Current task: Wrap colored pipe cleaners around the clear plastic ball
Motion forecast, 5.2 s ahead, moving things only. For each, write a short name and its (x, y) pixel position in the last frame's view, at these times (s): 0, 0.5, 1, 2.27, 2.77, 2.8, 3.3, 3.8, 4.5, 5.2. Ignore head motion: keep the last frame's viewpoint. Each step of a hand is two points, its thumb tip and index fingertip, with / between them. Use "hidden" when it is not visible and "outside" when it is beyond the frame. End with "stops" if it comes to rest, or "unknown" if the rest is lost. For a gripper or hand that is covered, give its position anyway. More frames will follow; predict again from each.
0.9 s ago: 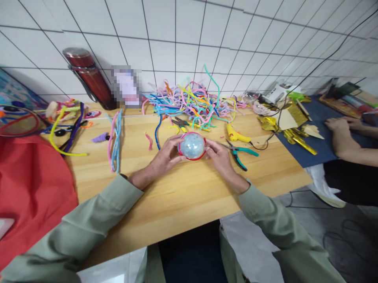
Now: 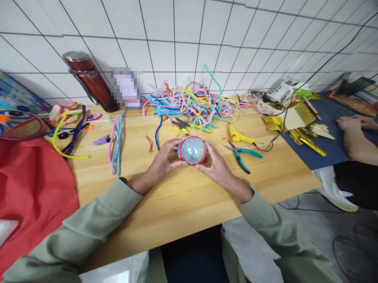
red pipe cleaner: (194, 164) (194, 164) (193, 164) (190, 156) (190, 159) (190, 158) (190, 161) stops
left hand: (187, 164)/(184, 142) (185, 160)/(178, 156) (185, 160)/(179, 150) (178, 146)/(176, 145) (178, 147)/(175, 144) (178, 147)/(175, 144) (179, 149)/(174, 148) (179, 151)/(175, 149) (180, 152)/(179, 141) (179, 153)/(182, 140)
right hand: (194, 165)/(200, 141) (195, 164)/(200, 142) (195, 165)/(201, 142) (200, 152)/(197, 147) (198, 156)/(197, 145) (198, 156)/(197, 145) (196, 159)/(197, 144) stops

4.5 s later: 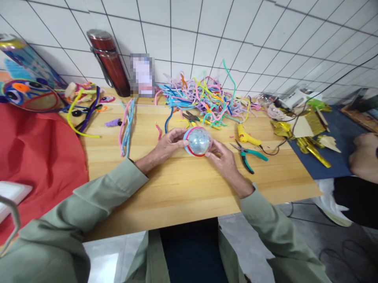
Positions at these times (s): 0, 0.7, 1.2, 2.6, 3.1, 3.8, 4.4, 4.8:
right hand: (204, 153)/(206, 139) (205, 153)/(208, 138) (205, 153)/(208, 137) (207, 157)/(218, 137) (208, 157)/(220, 136) (209, 158)/(217, 137) stops

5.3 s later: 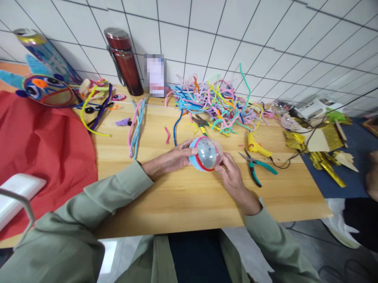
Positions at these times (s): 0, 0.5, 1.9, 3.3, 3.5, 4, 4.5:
clear plastic ball wrapped in blue and pink: (206, 154) (200, 147) (197, 146) stops
red pipe cleaner: (206, 169) (208, 159) (214, 171) stops
yellow hot glue gun: (255, 146) (255, 146) (255, 146) (246, 154) (228, 162) (223, 165) (222, 165)
left hand: (198, 151)/(204, 141) (198, 142)/(197, 136) (196, 144)/(196, 133) (199, 148)/(195, 130) (199, 149)/(195, 130) stops
right hand: (215, 165)/(212, 153) (215, 160)/(215, 150) (238, 184)/(242, 176) (237, 157)/(237, 153) (222, 164)/(219, 158) (219, 167)/(216, 161) (219, 167)/(216, 162)

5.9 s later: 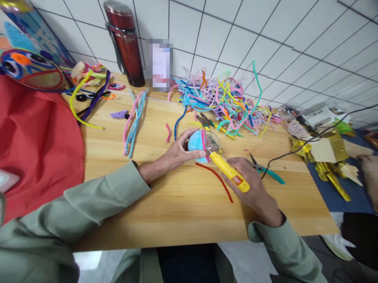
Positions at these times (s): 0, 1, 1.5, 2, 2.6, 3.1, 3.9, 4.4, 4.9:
red pipe cleaner: (219, 176) (219, 176) (219, 176) (219, 176) (219, 176) (219, 176) (219, 176) (219, 176) (208, 169)
yellow hot glue gun: (230, 172) (231, 173) (230, 174) (230, 174) (231, 173) (231, 173) (287, 158) (279, 158) (280, 161)
right hand: (226, 174)/(223, 171) (226, 175)/(226, 173) (226, 175)/(226, 174) (226, 175)/(226, 175) (226, 175)/(226, 175) (226, 175)/(227, 175) (275, 168)/(276, 162) (279, 163)/(277, 156) (212, 171)/(213, 175)

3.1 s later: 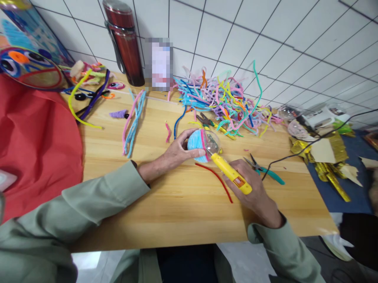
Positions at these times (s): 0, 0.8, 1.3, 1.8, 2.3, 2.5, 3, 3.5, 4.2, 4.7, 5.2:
red pipe cleaner: (218, 176) (218, 176) (218, 176) (208, 169) (222, 162) (222, 162) (219, 164) (217, 164) (215, 167) stops
yellow hot glue gun: (231, 174) (287, 158) (279, 158) stops
right hand: (226, 176)/(227, 175) (275, 168)/(276, 162) (279, 164)/(276, 156) (212, 171)/(213, 175) (221, 160)/(221, 163) (221, 161)/(222, 164) (217, 162)/(218, 166) (216, 164)/(217, 168) (216, 165)/(216, 171) stops

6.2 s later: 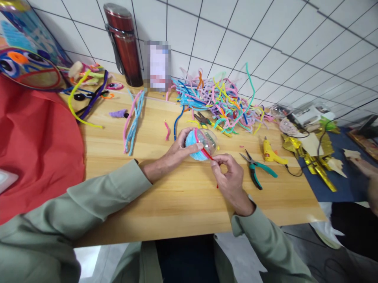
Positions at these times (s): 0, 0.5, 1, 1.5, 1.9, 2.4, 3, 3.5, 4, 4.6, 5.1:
clear plastic ball wrapped in blue and pink: (201, 145) (202, 146) (202, 147) (203, 147) (203, 148) (204, 150) (207, 156) (207, 156) (208, 158) (209, 160) (209, 162)
red pipe cleaner: (213, 160) (214, 161) (214, 162) (215, 162) (214, 163) (215, 163) (215, 167) (210, 159) (212, 162) (211, 162) (215, 169)
left hand: (202, 145)/(197, 131) (203, 144)/(198, 132) (202, 144)/(199, 133) (202, 142)/(200, 133) (202, 141)/(203, 135) (203, 141)/(202, 138) (208, 147)/(204, 143) (207, 147)/(204, 143) (208, 148)/(203, 146) (209, 151)/(205, 149) (208, 151)/(205, 149)
right hand: (214, 161)/(211, 161) (214, 160)/(209, 161) (215, 161)/(208, 161) (216, 161)/(210, 161) (217, 161)/(212, 162) (217, 164)/(215, 161) (213, 171)/(212, 158) (213, 171)/(209, 160) (207, 174)/(211, 159) stops

